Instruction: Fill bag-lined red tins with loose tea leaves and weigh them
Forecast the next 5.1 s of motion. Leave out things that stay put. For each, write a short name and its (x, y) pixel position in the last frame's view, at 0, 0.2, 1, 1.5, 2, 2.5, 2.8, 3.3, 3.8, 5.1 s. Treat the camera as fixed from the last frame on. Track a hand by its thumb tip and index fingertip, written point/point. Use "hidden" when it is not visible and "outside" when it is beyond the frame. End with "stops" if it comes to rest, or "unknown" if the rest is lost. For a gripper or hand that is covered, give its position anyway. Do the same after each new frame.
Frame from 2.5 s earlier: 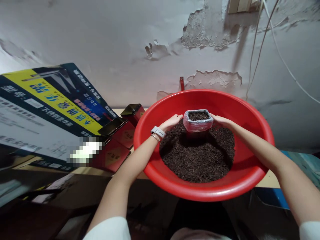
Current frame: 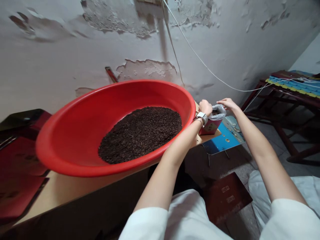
red rectangular tea tin: (211, 124) (211, 124) (211, 124) (210, 123) (212, 124) (211, 124) (208, 125) (208, 123) (208, 122) (205, 122)
white plastic liner bag: (215, 112) (212, 111) (213, 108) (211, 107) (208, 112) (205, 113) (210, 114) (207, 115) (207, 114) (210, 111)
left hand: (209, 105)/(209, 105) (200, 101)/(202, 98) (210, 132)/(212, 132) (206, 130)/(199, 117) (206, 118)/(207, 111) (216, 121)/(214, 109) (217, 123)/(217, 114) (220, 124)/(217, 121) (221, 122)/(215, 119) (220, 116)/(212, 108)
right hand: (215, 104)/(219, 103) (216, 103)/(220, 103) (233, 110)/(233, 103) (221, 113)/(216, 103) (207, 113)/(209, 112) (211, 112)/(213, 111) (225, 100)/(223, 100) unknown

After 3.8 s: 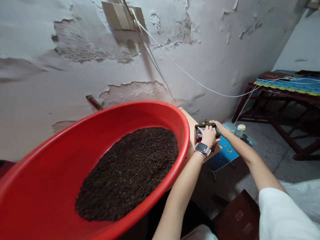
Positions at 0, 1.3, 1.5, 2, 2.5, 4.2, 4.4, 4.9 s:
red rectangular tea tin: (206, 137) (203, 142) (204, 142) (204, 142) (204, 142) (208, 139) (208, 141) (208, 144)
black tin lid with gold emblem: hidden (223, 118) (208, 115) (198, 159) hidden hidden (226, 192) (206, 129)
left hand: (221, 137)/(214, 133) (218, 133)/(208, 124) (213, 143)/(208, 137) (191, 183)/(190, 179) (203, 190)/(203, 180) (223, 142)/(215, 135) (221, 134)/(215, 130) (207, 147)/(196, 135)

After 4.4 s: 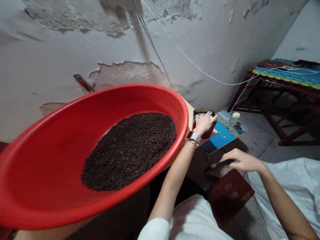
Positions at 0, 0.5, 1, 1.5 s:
black tin lid with gold emblem: (219, 166) (204, 114) stops
left hand: (217, 118)/(212, 115) (204, 130)/(194, 119) (206, 130)/(204, 118) (204, 131)/(203, 118)
right hand: (223, 164)/(218, 165) (206, 114)/(212, 106) (213, 105)/(213, 109) (210, 113)/(210, 108)

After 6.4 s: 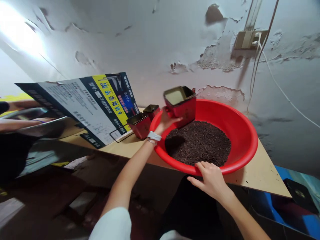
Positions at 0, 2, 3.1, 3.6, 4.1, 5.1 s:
red rectangular tea tin: (181, 107) (201, 121) (195, 119) (192, 117) (192, 119) (193, 120)
white plastic liner bag: hidden (201, 120) (201, 119) (196, 113) (202, 117) (201, 116)
left hand: (184, 120)/(174, 107) (192, 132)/(191, 113) (190, 131)/(187, 114) (188, 129)/(184, 113) (189, 130)/(186, 113) (189, 131)/(188, 114)
right hand: (192, 174)/(196, 170) (266, 157)/(268, 155) (204, 116)/(209, 117) (205, 114)/(202, 116) (205, 127)/(203, 107) (203, 115)/(200, 114)

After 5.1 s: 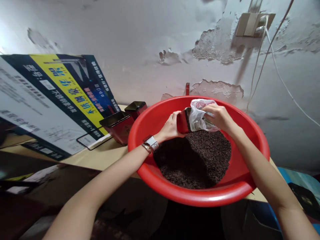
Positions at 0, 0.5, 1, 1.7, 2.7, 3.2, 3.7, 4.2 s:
red rectangular tea tin: (189, 121) (190, 124) (191, 128) (190, 120) (190, 117) (188, 122) (190, 119) (188, 122)
white plastic liner bag: (201, 115) (206, 120) (210, 124) (202, 115) (192, 100) (191, 108) (193, 106) (194, 110)
left hand: (185, 134)/(183, 113) (185, 137)/(186, 115) (181, 137)/(192, 116) (188, 133)/(182, 106) (186, 126)/(169, 99) (188, 130)/(174, 105) (187, 127)/(173, 102) (188, 131)/(174, 105)
right hand: (204, 114)/(199, 113) (197, 137)/(189, 111) (195, 139)/(190, 116) (213, 104)/(208, 103) (209, 106)/(213, 106) (198, 117)/(198, 112) (185, 136)/(178, 138) (189, 129)/(181, 129)

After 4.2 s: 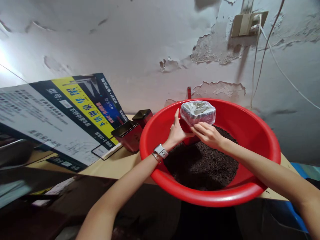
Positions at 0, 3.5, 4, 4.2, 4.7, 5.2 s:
red rectangular tea tin: (194, 125) hidden (205, 140) (205, 140) (190, 126) (194, 124)
white plastic liner bag: (198, 113) (203, 132) (208, 135) (208, 136) (191, 114) (194, 115)
right hand: (195, 131)/(188, 132) (200, 126)/(198, 127) (199, 138)/(199, 139) (200, 142)/(202, 144) (215, 111)/(212, 116) (204, 172)/(203, 149)

